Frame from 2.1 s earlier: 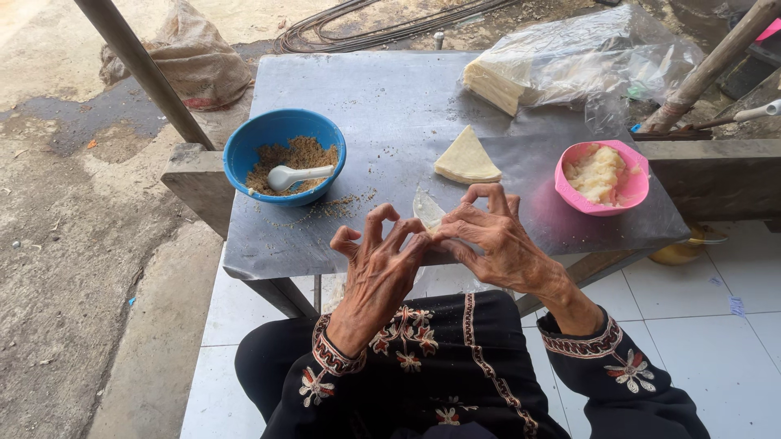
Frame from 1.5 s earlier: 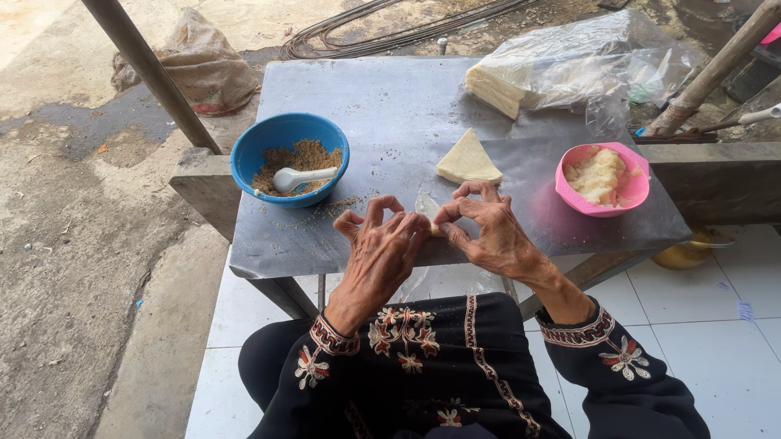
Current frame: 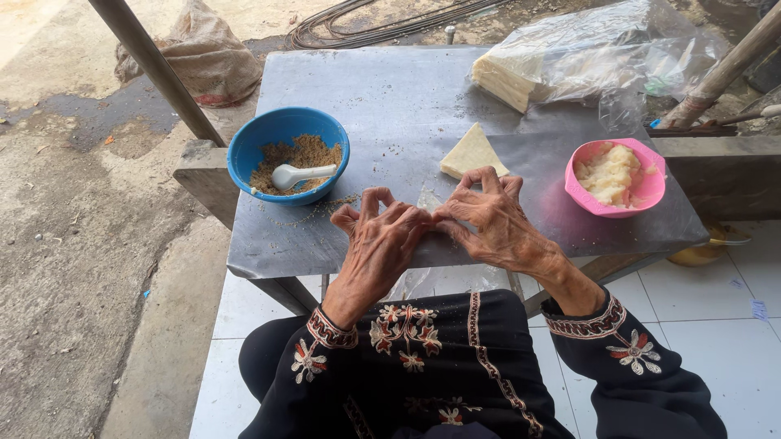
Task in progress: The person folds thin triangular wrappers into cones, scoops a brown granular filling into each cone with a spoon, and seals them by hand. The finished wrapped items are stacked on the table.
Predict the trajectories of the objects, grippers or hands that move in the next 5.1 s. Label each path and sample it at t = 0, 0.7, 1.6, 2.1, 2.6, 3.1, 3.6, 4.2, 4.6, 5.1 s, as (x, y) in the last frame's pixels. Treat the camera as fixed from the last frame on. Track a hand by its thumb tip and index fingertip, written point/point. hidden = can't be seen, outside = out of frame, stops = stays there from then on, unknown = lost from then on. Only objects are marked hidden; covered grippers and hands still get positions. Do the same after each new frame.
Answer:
thin pale triangular wrapper: (431, 215) (429, 212) (425, 207) (425, 206) (424, 204) (427, 202) (425, 203) (425, 195) (420, 193) (423, 185)
left hand: (424, 230)/(428, 220) (418, 231)/(422, 219) (416, 226)/(421, 213) (417, 222)/(421, 202) (415, 222)/(420, 211) (418, 219)/(423, 206) (418, 215)/(421, 199) (415, 210)/(425, 194) (413, 209)/(418, 188) (408, 209)/(421, 185)
right hand: (437, 234)/(433, 218) (434, 226)/(431, 213) (430, 222)/(428, 210) (431, 221)/(429, 208) (429, 217)/(428, 204) (434, 214)/(429, 204) (432, 209)/(429, 200) (430, 204)/(426, 191) (427, 201)/(429, 191) (428, 196)/(424, 183)

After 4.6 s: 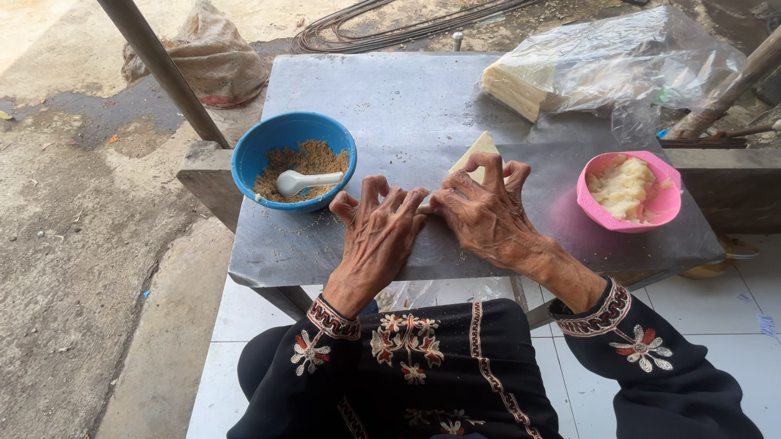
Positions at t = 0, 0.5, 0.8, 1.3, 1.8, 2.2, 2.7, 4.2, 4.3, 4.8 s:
thin pale triangular wrapper: (427, 202) (431, 195) (421, 190) (421, 183) (432, 347) (429, 346) hidden hidden hidden hidden
thin pale triangular wrapper: (478, 149) (478, 149) (478, 149) (478, 149) (478, 149) (478, 149) (478, 149) (478, 149) (478, 149) (490, 160)
left hand: (419, 219)/(425, 198) (414, 219)/(429, 195) (397, 219)/(414, 185) (418, 310)/(393, 296) (427, 356)/(415, 319) (420, 342)/(427, 328) (409, 285)/(409, 290) (407, 312)/(400, 311) (424, 304)/(418, 302) (475, 306)/(479, 283)
right hand: (434, 211)/(436, 201) (435, 206)/(432, 193) (447, 212)/(430, 187) (427, 205)/(419, 170) (448, 347)/(431, 341) (447, 338)/(429, 360) (449, 329)/(437, 337) (465, 306)/(477, 310) (484, 330)/(482, 313) (492, 177)/(492, 172)

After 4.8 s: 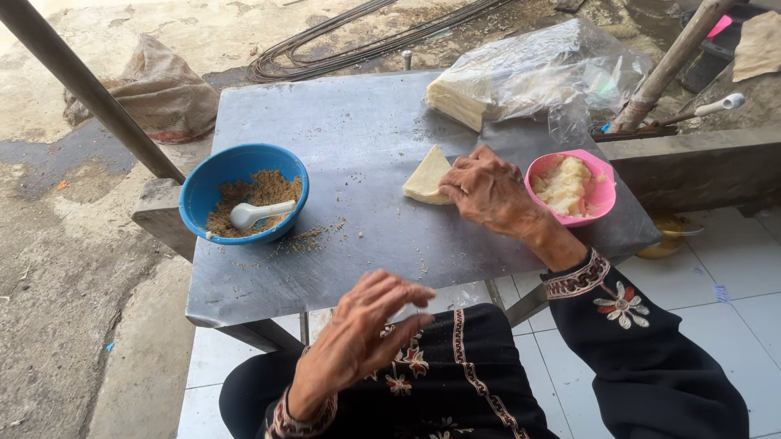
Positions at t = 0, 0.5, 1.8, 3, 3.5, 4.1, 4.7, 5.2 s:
thin pale triangular wrapper: (431, 178) (441, 160) (434, 248) (442, 249) stops
left hand: (431, 323)/(434, 300) (436, 236)/(429, 193) (415, 233)/(420, 210) (437, 218)/(446, 208) (424, 282)/(419, 259) (427, 292)/(419, 268) stops
right hand: (441, 191)/(442, 186) (459, 148)/(461, 149) (457, 286)/(452, 267) (552, 246)/(567, 219) (467, 229)/(442, 205) (469, 239)/(447, 216) (465, 238)/(437, 206) (466, 245)/(438, 218)

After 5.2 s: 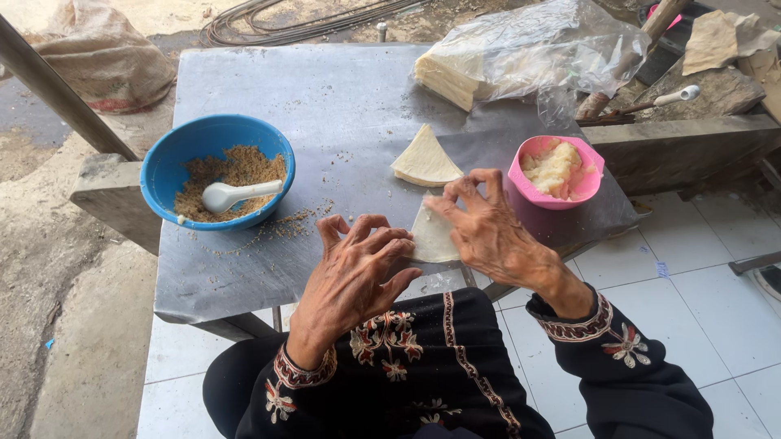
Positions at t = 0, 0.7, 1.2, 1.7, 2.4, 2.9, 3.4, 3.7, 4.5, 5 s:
thin pale triangular wrapper: (433, 237) (427, 235) (420, 244) (415, 231) (419, 225) (442, 234) (442, 234) (442, 234) (450, 233) (441, 254)
white plastic spoon: (236, 194) (236, 194) (237, 195) (243, 179) (249, 169) (399, 175) (479, 224) (479, 230) (474, 232) (284, 156)
left hand: (421, 278)/(411, 252) (409, 285)/(398, 262) (406, 278)/(393, 257) (405, 272)/(391, 253) (408, 270)/(401, 243) (414, 263)/(400, 246) (412, 259)/(409, 245) (407, 255)/(412, 250) (423, 257)/(412, 238) (415, 260)/(403, 246)
right hand: (458, 229)/(430, 201) (479, 264)/(459, 247) (255, 213)/(239, 185) (248, 162)/(250, 158) (264, 135)/(268, 155) (442, 154)/(435, 167) (527, 209)/(516, 215) (527, 222)/(522, 220) (521, 250)/(522, 244) (326, 169)/(318, 160)

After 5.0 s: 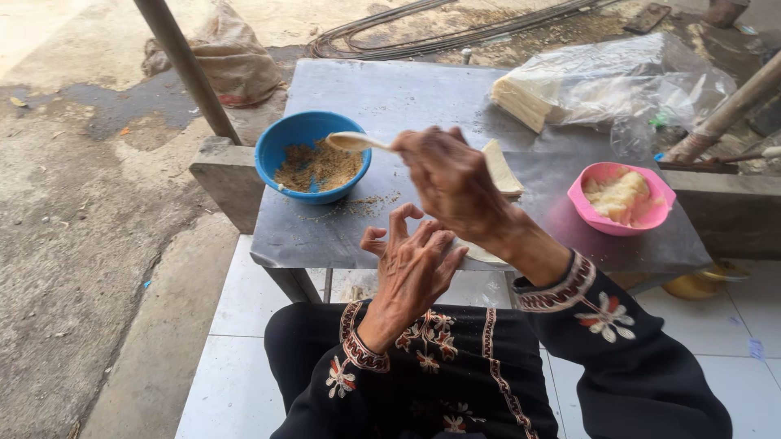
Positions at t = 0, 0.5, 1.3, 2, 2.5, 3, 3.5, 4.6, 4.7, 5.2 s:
thin pale triangular wrapper: (481, 252) (481, 252) (505, 227) (502, 225) (505, 225) (506, 224) (502, 227) (503, 219) stops
white plastic spoon: (361, 143) (344, 178) stops
left hand: (462, 251)/(452, 238) (461, 246)/(456, 245) (480, 246)/(469, 233) (472, 246)/(476, 229) (471, 249)/(479, 230) (475, 252)/(482, 232) (479, 253)/(484, 236) (485, 242)/(487, 216) (486, 235)/(487, 224) (487, 231)/(490, 222)
right hand: (397, 153)/(392, 144) (529, 238)/(529, 225) (522, 252)/(531, 245) (521, 256)/(525, 243) (523, 247)/(527, 238) (509, 251)/(514, 233) (505, 249)/(510, 228) (507, 234)/(499, 223) (506, 232)/(498, 221) (499, 232)/(497, 218)

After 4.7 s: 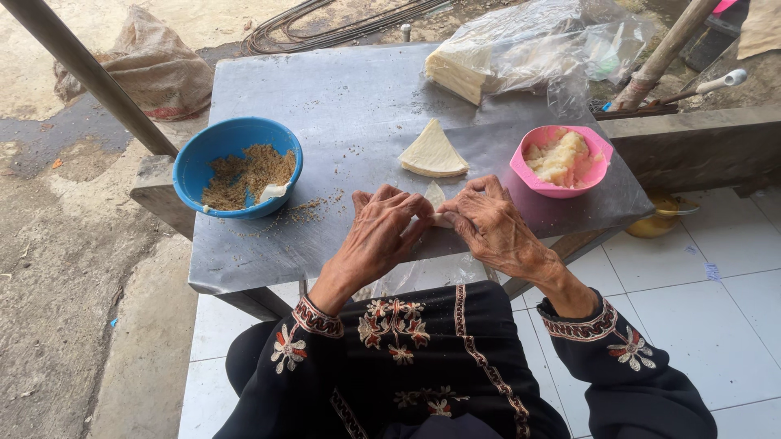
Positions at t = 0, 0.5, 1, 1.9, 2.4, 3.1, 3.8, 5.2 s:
thin pale triangular wrapper: (437, 211) (439, 214) (434, 215) (436, 208) (434, 201) (435, 196) (435, 194) (415, 199)
left hand: (430, 226)/(429, 215) (430, 222)/(432, 213) (426, 219)/(427, 209) (428, 222)/(428, 211) (429, 223)/(431, 210) (426, 212)/(428, 200) (418, 214)/(433, 196) (389, 273)/(361, 230)
right hand: (450, 220)/(442, 210) (446, 220)/(442, 206) (440, 219)/(439, 207) (442, 219)/(438, 206) (444, 221)/(442, 208) (442, 211)/(440, 197) (442, 203)/(437, 189) (423, 206)/(417, 200)

